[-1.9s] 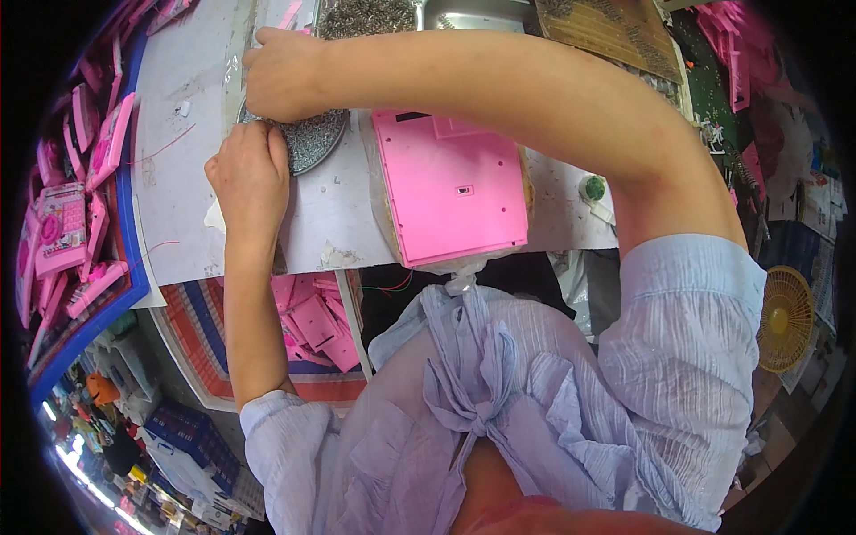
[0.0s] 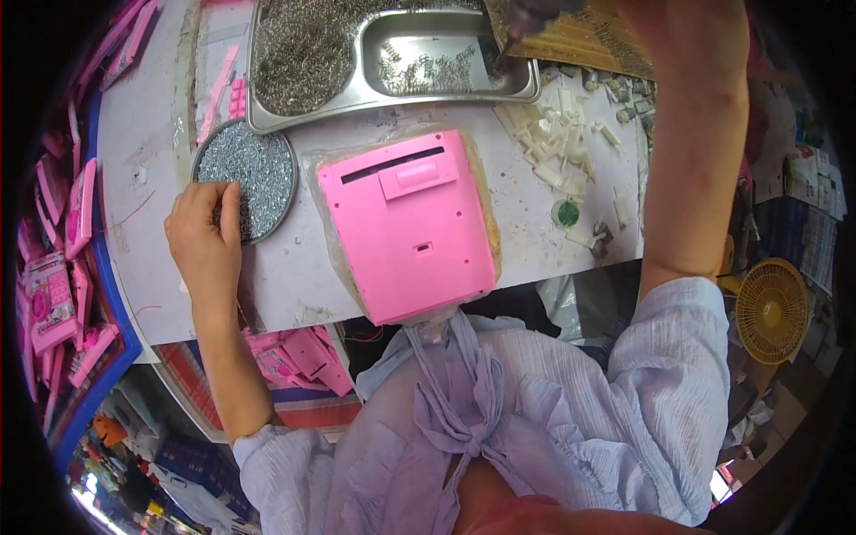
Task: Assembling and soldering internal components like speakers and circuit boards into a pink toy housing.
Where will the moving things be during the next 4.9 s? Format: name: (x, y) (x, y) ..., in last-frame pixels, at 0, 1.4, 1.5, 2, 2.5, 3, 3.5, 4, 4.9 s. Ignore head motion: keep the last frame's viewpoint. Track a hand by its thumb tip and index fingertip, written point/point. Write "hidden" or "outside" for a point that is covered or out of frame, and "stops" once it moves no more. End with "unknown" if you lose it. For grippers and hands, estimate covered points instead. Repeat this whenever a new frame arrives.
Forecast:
grey electric screwdriver: (530, 16) (689, 415) (685, 414) (682, 420) (689, 425) (662, 360) (632, 398) (641, 385) (678, 122)
left hand: (233, 186)/(228, 194) (451, 286)/(448, 285) (452, 286)/(449, 284) (457, 289)/(451, 291) (458, 290)/(452, 287) (408, 260)/(401, 265) (419, 257)/(422, 251) (427, 257)/(425, 249) (428, 266)/(426, 261)

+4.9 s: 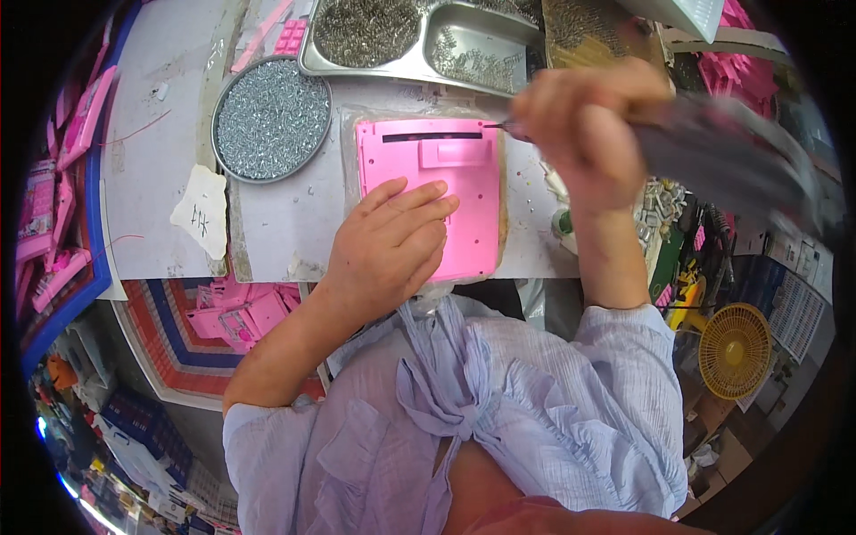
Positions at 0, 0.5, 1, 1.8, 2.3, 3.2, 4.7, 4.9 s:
grey electric screwdriver: (695, 150) (729, 201) (647, 258) (629, 98) (646, 169) (591, 287) (500, 390) (486, 387)
left hand: (435, 240)/(437, 233) (432, 235)/(440, 225) (400, 223)/(390, 214) (291, 150)/(280, 159) (365, 192)/(361, 181) (288, 102)/(278, 106) (394, 272)/(407, 235) (395, 272)/(409, 237)
right hand: (571, 128)/(581, 136) (687, 251)/(640, 152) (513, 365)/(472, 232) (350, 104)/(378, 99) (376, 219)/(365, 141) (411, 348)/(407, 278) (358, 366)/(377, 350) (357, 365)/(374, 345)

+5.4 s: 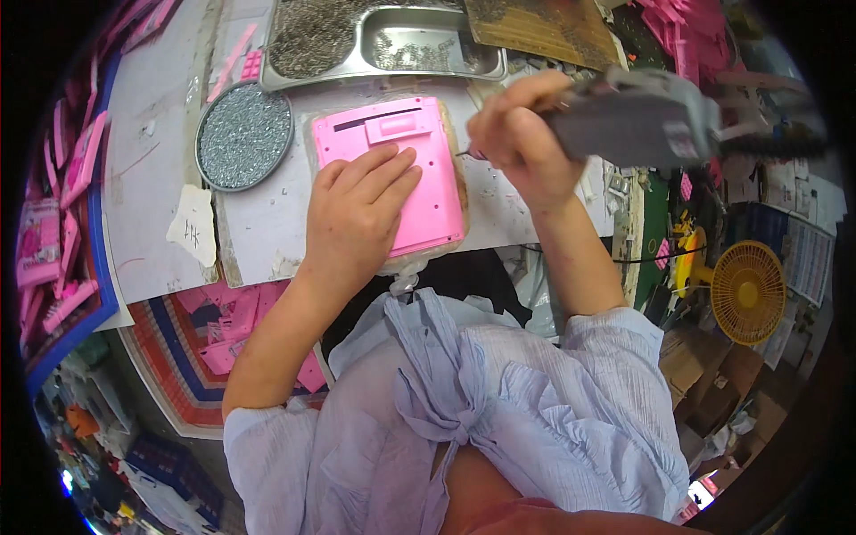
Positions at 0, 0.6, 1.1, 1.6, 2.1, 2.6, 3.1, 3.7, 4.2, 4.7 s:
closed pink toy housing: (393, 174) (393, 174) (246, 281) (252, 325) hidden hidden hidden hidden hidden hidden
grey electric screwdriver: (622, 123) (617, 182) (706, 159) (659, 98) (642, 69) outside outside outside hidden hidden
open pink toy housing with circuit board: hidden hidden hidden hidden hidden (191, 21) (413, 181) (382, 187) (386, 181) (386, 181)
left hand: (393, 201)/(416, 171) (396, 204)/(415, 173) (207, 290)/(186, 281) (197, 299)/(174, 307) unknown
right hand: (502, 118)/(501, 109) (497, 186)/(504, 177) (719, 176)/(694, 146) (626, 106)/(590, 75) (613, 90)/(599, 17) (387, 139)/(334, 175) (459, 146)/(439, 152) (515, 197)/(487, 203) (509, 286)/(481, 295) (411, 277)/(397, 235)

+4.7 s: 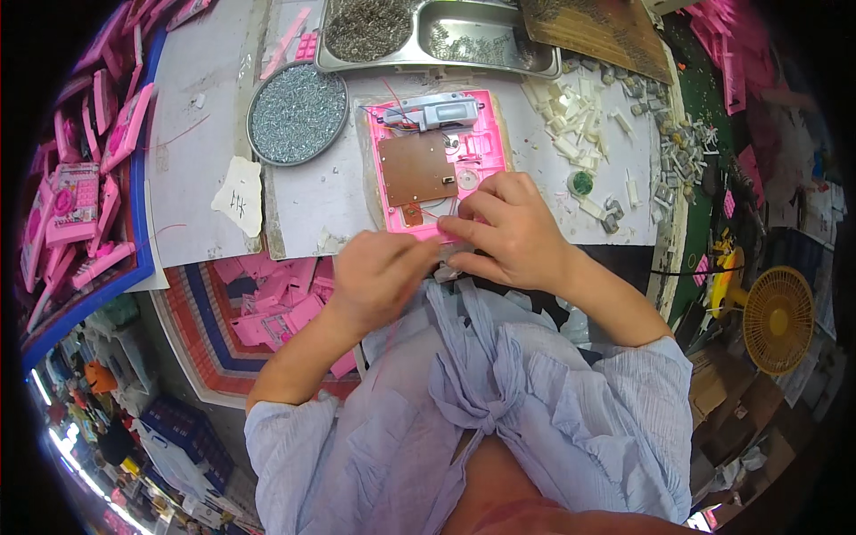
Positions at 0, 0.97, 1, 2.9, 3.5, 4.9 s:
left hand: (429, 256)/(431, 242) (409, 259)/(402, 243) (409, 258)/(402, 243) (396, 265)/(391, 252) (403, 260)/(403, 244) (460, 18)/(458, 9)
right hand: (456, 264)/(447, 221) (467, 163)/(467, 147) (466, 162)/(464, 146) unknown

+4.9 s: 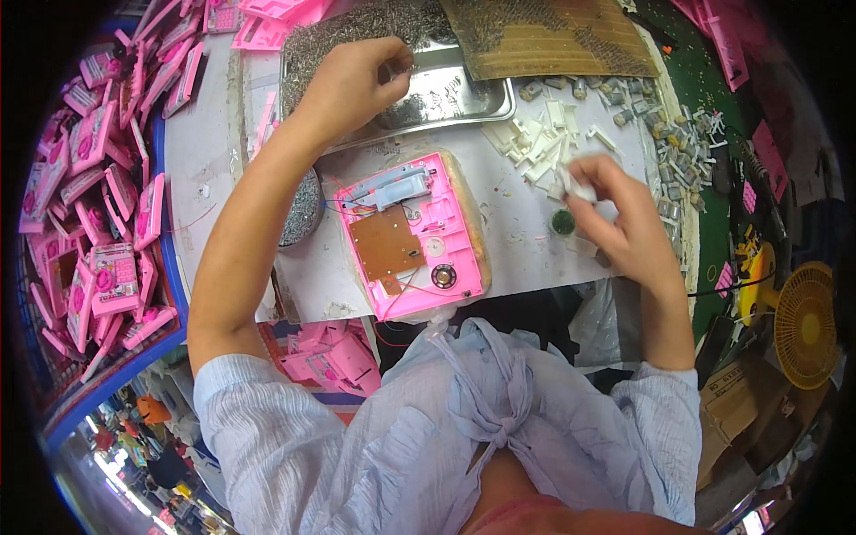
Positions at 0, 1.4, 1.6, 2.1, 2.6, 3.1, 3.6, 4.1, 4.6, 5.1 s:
white plastic plunger piece: (575, 183) (469, 272) (458, 297) (485, 331) (519, 263) (445, 245) (438, 244) (447, 244) stops
grey plastic latch piece: hidden hidden hidden hidden hidden hidden hidden hidden (547, 215) (607, 240)
left hand: (405, 76)/(403, 66) (412, 286)/(429, 258) (428, 300)/(444, 287) (440, 282)/(447, 272) (454, 234)/(453, 230) (406, 237)/(400, 237) (415, 238)/(406, 237) (410, 247)/(404, 238) (504, 234)/(491, 221) (603, 231)/(562, 265)
right hand: (568, 206)/(569, 181) (474, 294)/(459, 251) (472, 308)/(454, 278) (508, 344)/(478, 312) (522, 277)/(521, 245) (472, 254)/(450, 236) (455, 255)/(449, 239) (578, 178)/(573, 148) (543, 236)/(534, 199) (611, 252)/(613, 228)

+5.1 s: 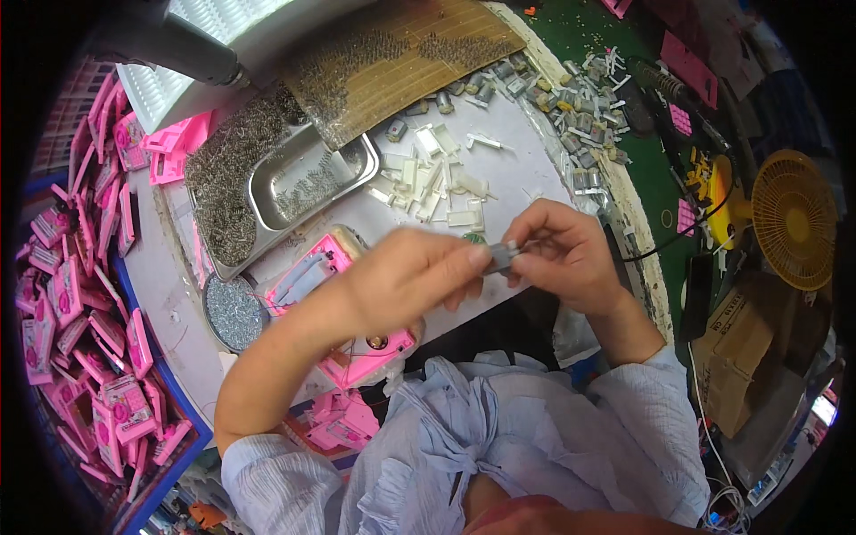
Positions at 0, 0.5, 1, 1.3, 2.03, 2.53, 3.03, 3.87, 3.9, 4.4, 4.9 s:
grey plastic latch piece: (499, 257) (511, 267) (555, 222) (526, 222) (476, 248) (395, 339) (399, 350) (391, 264) (389, 259) (356, 275) (355, 276)
left hand: (481, 254)/(463, 299) (447, 61)/(429, 61) (434, 52)/(424, 55) (437, 49)/(427, 52) (385, 349)/(383, 341) (396, 358)/(374, 342) (390, 364)/(377, 362) (374, 310)/(360, 297) (377, 310)/(367, 299) (325, 340)/(308, 335) (336, 313)/(325, 300)
right hand: (511, 265)/(506, 239) (535, 270)/(529, 252) (557, 248)/(562, 226) (528, 244)/(521, 212) (487, 270)/(461, 240) (409, 360)/(380, 325) (409, 362)/(381, 336) (406, 279)/(382, 260) (402, 270)/(379, 249) (371, 274)/(353, 262) (369, 272)/(351, 260)

